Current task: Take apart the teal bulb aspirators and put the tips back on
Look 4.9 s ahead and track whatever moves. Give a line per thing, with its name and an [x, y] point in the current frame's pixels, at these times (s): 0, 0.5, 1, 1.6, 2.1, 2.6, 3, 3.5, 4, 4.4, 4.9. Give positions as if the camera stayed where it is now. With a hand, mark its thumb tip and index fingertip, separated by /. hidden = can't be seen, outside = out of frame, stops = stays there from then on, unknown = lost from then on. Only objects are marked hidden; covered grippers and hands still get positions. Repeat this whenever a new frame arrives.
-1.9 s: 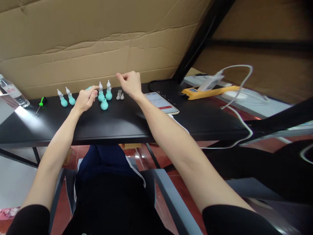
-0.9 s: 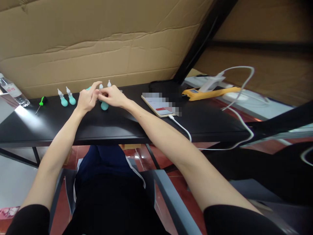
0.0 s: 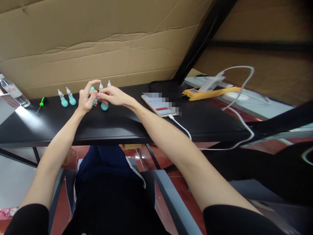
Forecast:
teal aspirator bulb: [93, 99] [92, 100] [87, 97] [95, 102] [96, 105] stops
clear aspirator tube: hidden [97, 98] [99, 89] [103, 85] [103, 85] [103, 85] [103, 86] [103, 86] [103, 87] [108, 79] [128, 77]
left hand: [95, 91]/[102, 80] [93, 92]/[100, 76] [79, 86]/[87, 70] [98, 102]/[101, 83] [95, 112]/[100, 84] [97, 112]/[98, 85] [98, 112]/[98, 84] [99, 113]/[98, 85] [99, 113]/[99, 85] [94, 95]/[93, 84] [87, 84]/[89, 84]
right hand: [92, 96]/[103, 101] [93, 96]/[103, 102] [97, 83]/[103, 96] [101, 78]/[106, 90] [101, 76]/[106, 90] [98, 77]/[106, 91] [98, 78]/[106, 90] [98, 79]/[106, 92] [97, 79]/[106, 91] [100, 78]/[106, 79] [128, 76]/[125, 75]

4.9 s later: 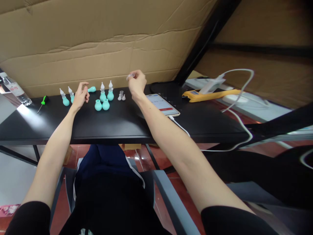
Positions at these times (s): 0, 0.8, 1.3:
clear aspirator tube: [130, 77] [124, 95] [124, 95]
right hand: [129, 76]/[127, 75] [126, 96]/[122, 94] [127, 92]/[121, 91]

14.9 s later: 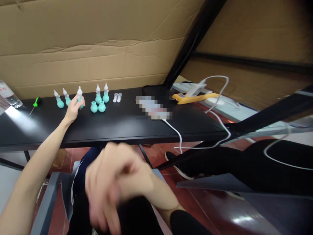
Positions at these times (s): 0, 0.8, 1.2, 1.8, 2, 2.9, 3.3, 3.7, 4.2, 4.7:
teal aspirator bulb: [80, 103] [88, 109] [80, 103] [84, 105] [84, 105] [90, 109] [87, 106] [82, 103] [84, 104] [86, 105]
clear aspirator tube: [80, 97] [93, 106] [83, 97] [89, 100] [89, 101] [96, 98] [101, 96] [131, 78] [126, 91] [123, 96]
white aspirator tip: [80, 91] [105, 88] [123, 91] [122, 99] stops
left hand: [84, 101]/[82, 103] [94, 108]/[91, 109] [85, 99]/[83, 101] [88, 103]/[88, 101] [89, 103]/[88, 101] [95, 111]/[96, 102] [89, 110]/[90, 101] [85, 107]/[82, 96] [87, 110]/[84, 94] [88, 109]/[87, 95]

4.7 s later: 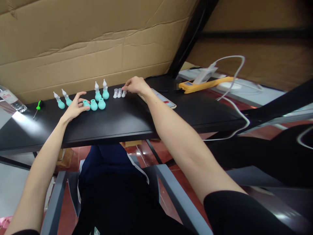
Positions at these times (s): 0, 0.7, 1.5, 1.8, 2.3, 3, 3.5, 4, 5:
teal aspirator bulb with clear tube: [106, 93] [106, 93] [99, 87] [90, 94] [87, 96] [83, 95] [80, 97] [81, 98] [88, 102]
white aspirator tip: [105, 83] [105, 83] [108, 75] [100, 81] [98, 87] [105, 83] [130, 94] [127, 96] [126, 95]
left hand: [89, 109]/[86, 95] [84, 97]/[85, 95] [84, 98]/[82, 90] [87, 100]/[86, 92] [88, 101]/[87, 93] [80, 100]/[83, 91] [83, 102]/[79, 94] [82, 105]/[82, 97] [90, 107]/[92, 99]
right hand: [123, 89]/[123, 90] [111, 80]/[110, 75] [102, 71]/[104, 73] [96, 78]/[100, 79] [93, 83]/[98, 87] [100, 76]/[105, 84] [134, 94]/[129, 94] [130, 95]/[125, 95] [89, 98]/[94, 100]

